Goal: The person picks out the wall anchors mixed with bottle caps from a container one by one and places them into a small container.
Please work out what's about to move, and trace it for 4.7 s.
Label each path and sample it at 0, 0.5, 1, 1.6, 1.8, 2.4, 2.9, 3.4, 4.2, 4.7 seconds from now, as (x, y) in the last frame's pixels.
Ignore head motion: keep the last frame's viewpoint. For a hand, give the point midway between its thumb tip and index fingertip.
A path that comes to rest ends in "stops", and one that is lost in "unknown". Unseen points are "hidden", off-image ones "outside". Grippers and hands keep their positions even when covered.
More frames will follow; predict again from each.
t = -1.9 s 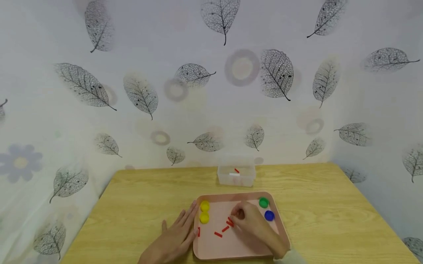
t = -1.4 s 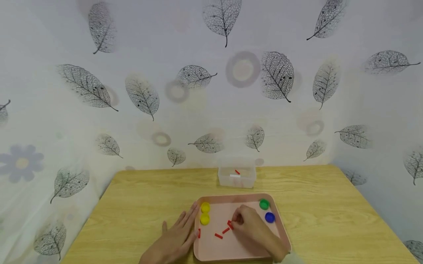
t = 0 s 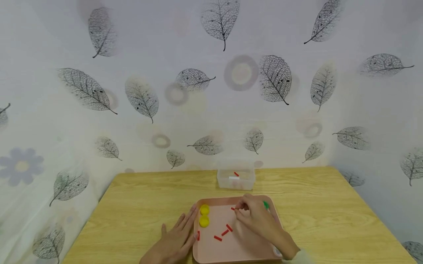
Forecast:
red wall anchor: (234, 209) (238, 193) (236, 179) (230, 169) (228, 167) (226, 168) (226, 177) stops
right hand: (236, 212) (241, 196) (239, 181) (231, 171) (231, 169) (227, 170) (228, 169) (228, 171) (237, 189) (236, 205)

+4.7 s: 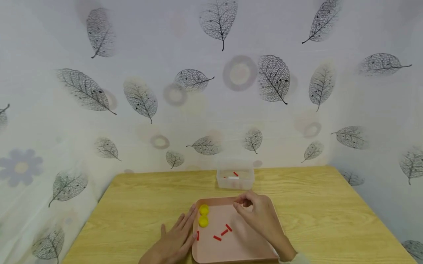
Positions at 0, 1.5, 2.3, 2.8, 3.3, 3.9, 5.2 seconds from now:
red wall anchor: (229, 227) (227, 228) (227, 226) (229, 214) (238, 181) (236, 170) hidden
right hand: (235, 205) (228, 229) (230, 227) (231, 217) (240, 184) (238, 172) (235, 174)

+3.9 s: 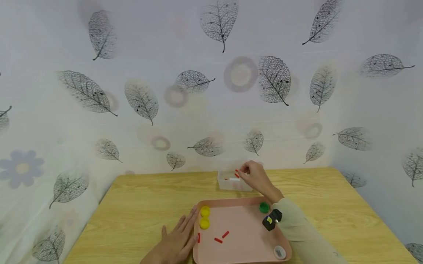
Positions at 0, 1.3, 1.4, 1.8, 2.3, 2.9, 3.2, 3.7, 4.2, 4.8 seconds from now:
right hand: (239, 173) (237, 175) (237, 177) (237, 188) (233, 204) (225, 218) (225, 224) (225, 233) stops

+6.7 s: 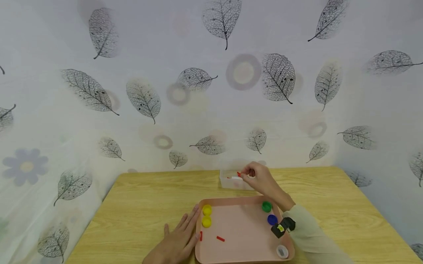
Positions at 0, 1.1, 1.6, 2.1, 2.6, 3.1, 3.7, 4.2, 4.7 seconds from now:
right hand: (241, 176) (240, 172) (240, 173) (240, 176) (237, 186) (233, 200) (218, 217) (215, 229) (218, 240)

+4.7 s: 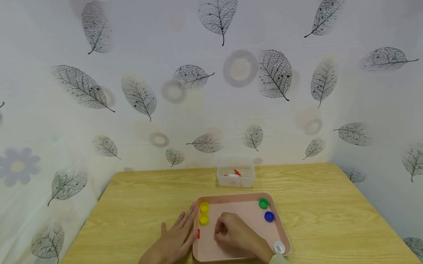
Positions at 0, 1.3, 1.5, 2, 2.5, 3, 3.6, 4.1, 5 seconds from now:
red wall anchor: hidden (220, 218) (222, 208) (231, 183) (235, 168) (234, 166) hidden hidden hidden
right hand: (216, 237) (218, 221) (221, 211) (230, 186) (234, 170) (234, 167) (235, 168) (234, 168) (228, 189)

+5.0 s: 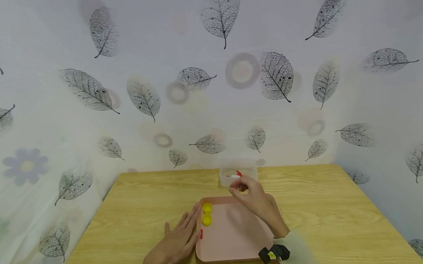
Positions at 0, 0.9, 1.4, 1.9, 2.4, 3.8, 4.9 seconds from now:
red wall anchor: (202, 234) (202, 234) (202, 234) (202, 234) (202, 233) (209, 225) (221, 208)
right hand: (230, 190) (217, 210) (211, 219) (205, 231) (202, 234) (206, 231) (219, 211)

